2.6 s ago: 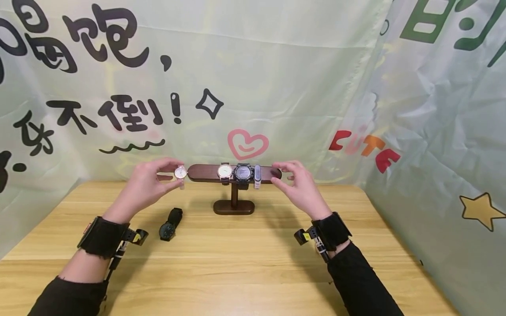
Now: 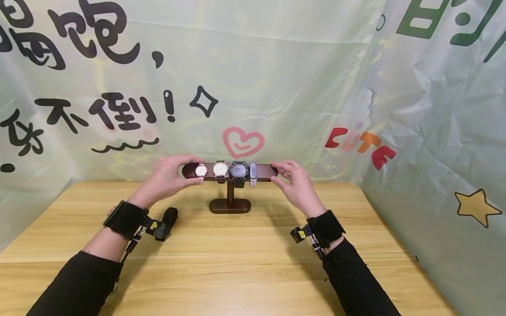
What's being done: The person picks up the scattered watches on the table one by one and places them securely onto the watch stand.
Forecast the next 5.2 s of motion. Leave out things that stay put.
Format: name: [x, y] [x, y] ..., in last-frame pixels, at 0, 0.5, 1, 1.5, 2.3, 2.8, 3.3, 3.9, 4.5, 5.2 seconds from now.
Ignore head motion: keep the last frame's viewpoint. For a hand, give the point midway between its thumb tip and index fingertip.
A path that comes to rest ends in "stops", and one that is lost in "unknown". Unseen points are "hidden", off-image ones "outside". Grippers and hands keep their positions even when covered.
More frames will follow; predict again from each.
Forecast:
left hand: [207, 173] [210, 173] [211, 173] [204, 174] [178, 193] [169, 220] [170, 230] [172, 229] [174, 228] [179, 224]

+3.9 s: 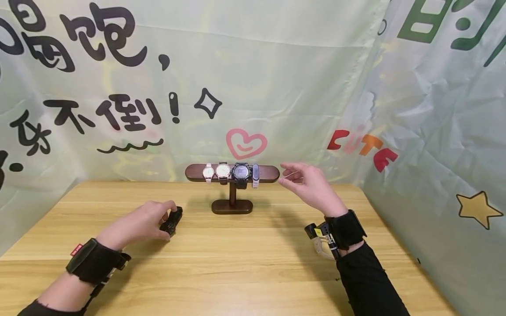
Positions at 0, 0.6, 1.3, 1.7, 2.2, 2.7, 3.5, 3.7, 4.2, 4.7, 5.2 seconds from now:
black round analog watch: [172, 221] [173, 221] [176, 219] [178, 219] [183, 220] [194, 220] [207, 223] [209, 222] [213, 217] [215, 215] [220, 210]
left hand: [176, 228] [177, 227] [182, 224] [185, 222] [192, 222] [202, 221] [215, 225] [214, 225] [213, 222] [216, 221] [216, 218]
right hand: [284, 174] [283, 175] [280, 176] [277, 178] [257, 191] [224, 215] [212, 223] [212, 222] [216, 219] [217, 217] [222, 213]

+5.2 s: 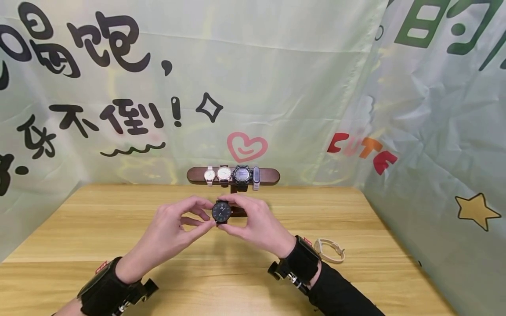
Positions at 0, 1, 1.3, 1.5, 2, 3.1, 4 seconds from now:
black round analog watch: [221, 212] [245, 192] [253, 187] [262, 183] [280, 177] [272, 175] [267, 175]
left hand: [217, 219] [193, 188] [190, 179] [192, 176] [193, 178] stops
right hand: [222, 214] [246, 195] [255, 190] [262, 186] [281, 180] [275, 177] [271, 177]

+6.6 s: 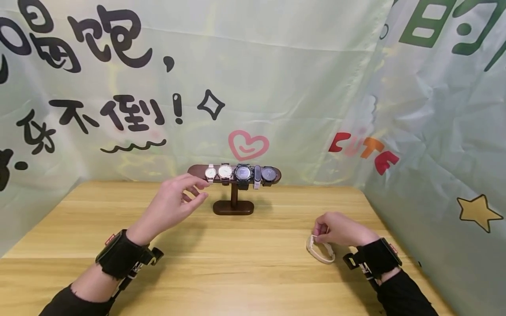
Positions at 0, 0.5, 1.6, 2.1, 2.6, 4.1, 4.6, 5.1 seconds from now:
cream strap watch with rose gold rim: [318, 248] [297, 243] [252, 219] [241, 211] [232, 209] [207, 195] [190, 182] [182, 175]
left hand: [212, 192] [214, 196] [225, 205] [228, 208] [234, 210] [214, 198] [195, 184] [187, 175]
right hand: [320, 242] [297, 235] [258, 212] [250, 206] [242, 204] [253, 190] [276, 176] [284, 174]

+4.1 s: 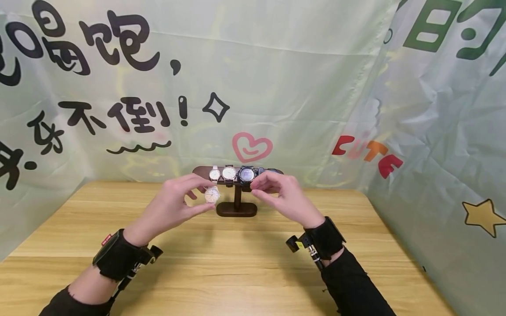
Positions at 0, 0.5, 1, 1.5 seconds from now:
cream strap watch with rose gold rim: [212, 196] [195, 183] [187, 176] hidden
left hand: [218, 199] [199, 185] [192, 177] unknown
right hand: [256, 192] [280, 178] [287, 176] unknown

